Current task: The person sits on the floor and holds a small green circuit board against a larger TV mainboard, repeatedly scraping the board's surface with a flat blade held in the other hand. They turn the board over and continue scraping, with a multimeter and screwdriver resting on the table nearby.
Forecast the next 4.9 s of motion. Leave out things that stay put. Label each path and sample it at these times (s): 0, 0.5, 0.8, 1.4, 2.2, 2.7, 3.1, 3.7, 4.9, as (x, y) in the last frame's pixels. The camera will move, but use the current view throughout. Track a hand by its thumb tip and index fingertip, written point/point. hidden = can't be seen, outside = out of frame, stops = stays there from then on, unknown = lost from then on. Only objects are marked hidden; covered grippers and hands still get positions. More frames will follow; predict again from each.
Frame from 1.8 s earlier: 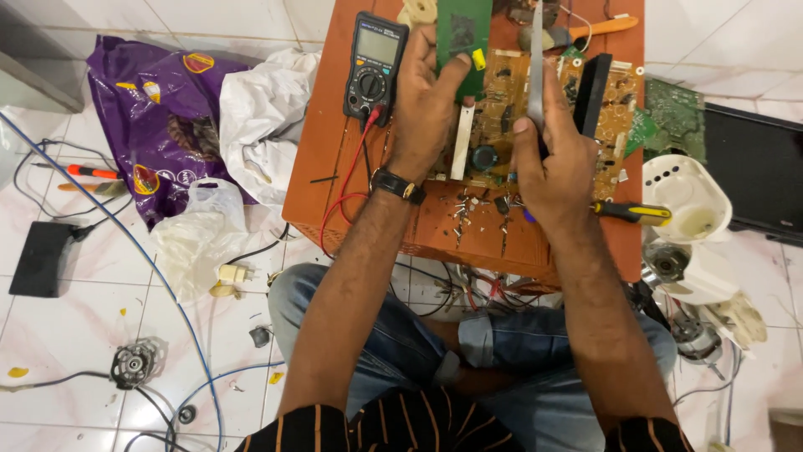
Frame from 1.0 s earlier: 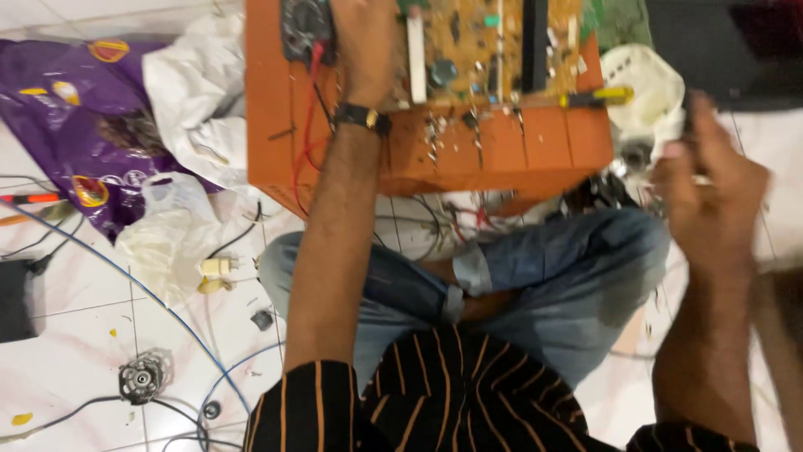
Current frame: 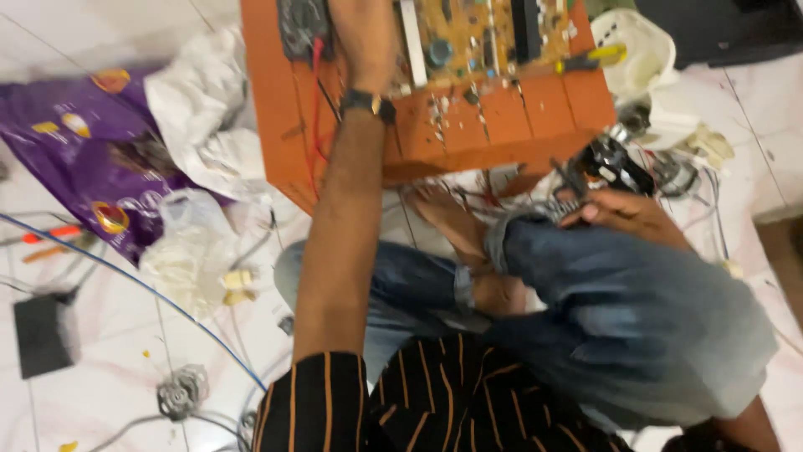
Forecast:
knife with purple handle: (575, 186) outside outside outside outside outside outside outside outside
right hand: (586, 211)/(564, 210) outside outside outside outside outside outside outside outside

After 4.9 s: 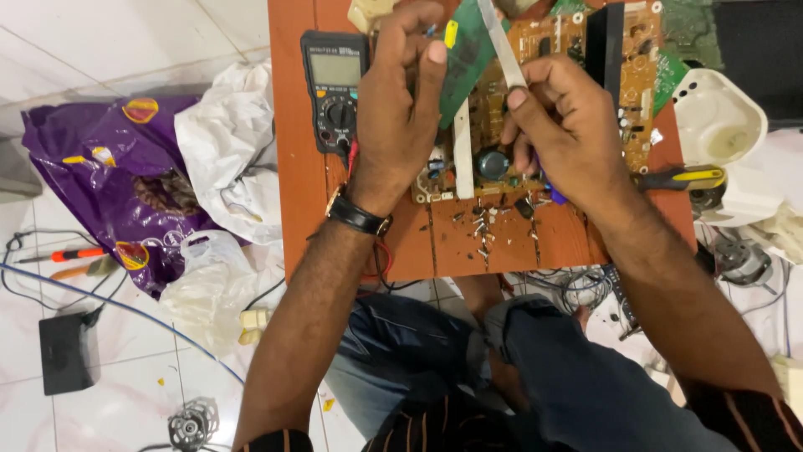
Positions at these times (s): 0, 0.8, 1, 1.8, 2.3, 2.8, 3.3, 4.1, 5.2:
small green circuit board: (462, 58) (456, 24) (461, 24) (499, 94) (455, 87) (447, 95) (443, 98) stops
knife with purple handle: (517, 90) (520, 90) (541, 91) (591, 67) (518, 95) (487, 95) (477, 86) (489, 84) (490, 90)
left hand: (437, 53)/(429, 20) (445, 57)/outside (454, 62)/(431, 6) (496, 135)/(485, 49) (457, 106)/(430, 59) (455, 108)/(424, 81) stops
right hand: (514, 94)/(510, 93) (514, 104)/(512, 69) (507, 102)/(505, 82) (555, 56)/(554, 68) (514, 97)/(513, 87) (494, 102)/(488, 61) (507, 113)/(477, 69) (516, 112)/(490, 70) (516, 124)/(492, 85)

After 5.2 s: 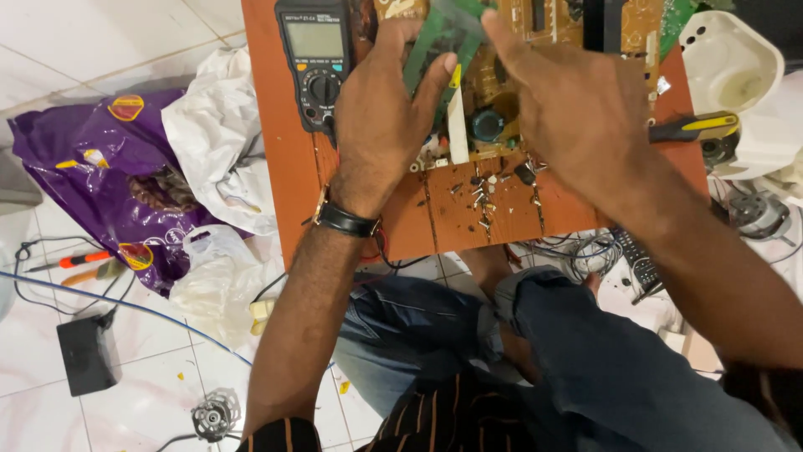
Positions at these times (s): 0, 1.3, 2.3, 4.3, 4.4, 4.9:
small green circuit board: (439, 53) (447, 50) (454, 26) hidden (469, 91) (473, 60)
knife with purple handle: (487, 30) (498, 66) hidden hidden hidden (781, 280)
left hand: (450, 59)/(418, 28) (451, 56)/(422, 31) (453, 42)/(426, 11) unknown
right hand: (519, 69)/(488, 23) (521, 95)/(503, 42) (514, 294)/(501, 288) (786, 374)/(780, 376) (766, 353)/(762, 356) (774, 284)/(757, 275)

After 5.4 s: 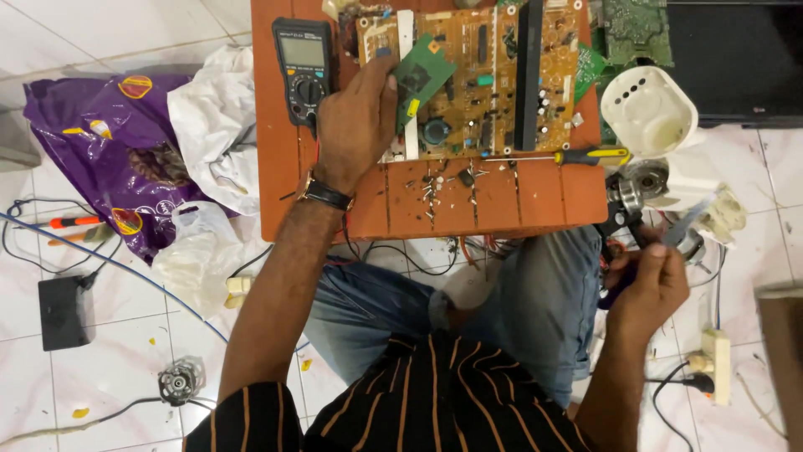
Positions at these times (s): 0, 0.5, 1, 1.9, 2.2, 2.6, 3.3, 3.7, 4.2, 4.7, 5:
knife with purple handle: (659, 249) (599, 217) (439, 89) (429, 96) (430, 89) (438, 95) (436, 96) (440, 112) (438, 99) (434, 99) (442, 119)
left hand: (391, 79)/(394, 59) (388, 76)/(383, 67) (384, 76)/(379, 67) (383, 79)/(378, 73) (393, 86)/(380, 70) (411, 114)/(384, 64) (419, 110)/(385, 67) stops
right hand: (660, 244)/(640, 235) (588, 224)/(608, 188) (452, 116)/(432, 62) (450, 127)/(423, 72) (444, 128)/(429, 79) (447, 125)/(432, 75) (450, 129)/(432, 74) (456, 145)/(434, 91) (458, 140)/(432, 81) (451, 137)/(431, 77) (460, 151)/(441, 97)

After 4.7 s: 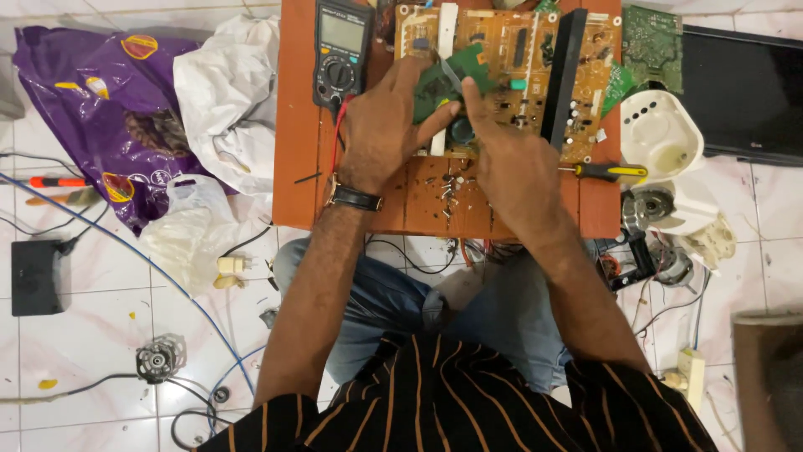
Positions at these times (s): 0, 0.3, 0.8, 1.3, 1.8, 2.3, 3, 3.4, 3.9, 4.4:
knife with purple handle: (472, 100) (478, 122) (475, 104) (473, 97) (483, 135) (476, 91) (477, 127) (481, 92) (478, 106) (472, 129)
right hand: (483, 141)/(473, 78) (490, 157)/(482, 100) (485, 147)/(475, 86) (490, 136)/(476, 78) (499, 163)/(488, 110) (488, 125)/(480, 77) (490, 159)/(479, 107) (489, 124)/(485, 69) (491, 146)/(486, 83) (478, 149)/(478, 97)

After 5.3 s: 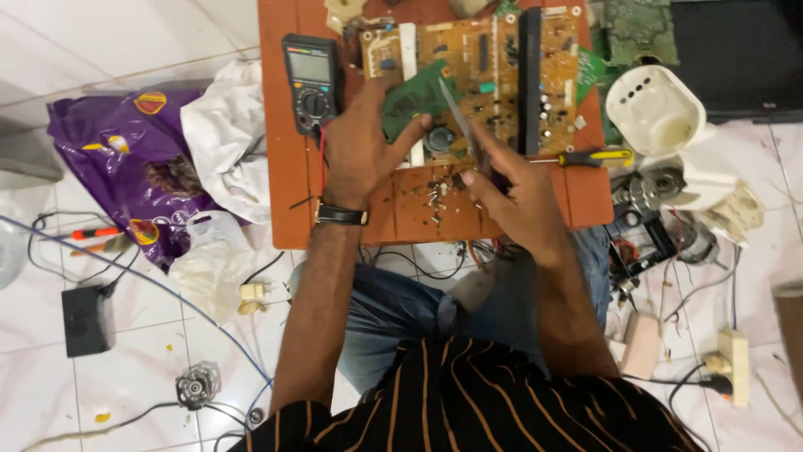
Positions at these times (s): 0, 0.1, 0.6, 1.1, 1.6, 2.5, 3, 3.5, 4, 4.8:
knife with purple handle: (477, 153) (484, 148) (490, 155) (484, 146) (497, 159) stops
left hand: (427, 118)/(394, 80) (426, 119)/(394, 82) (427, 122)/(402, 77) (428, 125)/(413, 92) (427, 128)/(410, 103) (433, 135)/(403, 83) (422, 134)/(401, 86) (412, 121)/(401, 83) (395, 99)/(392, 67) (413, 119)/(404, 74)
right hand: (466, 179)/(475, 122) (473, 179)/(481, 123) (491, 169)/(487, 135) (485, 177)/(481, 145) (500, 169)/(488, 146) (494, 168)/(490, 139) (490, 173)/(483, 147) (496, 169)/(489, 144) stops

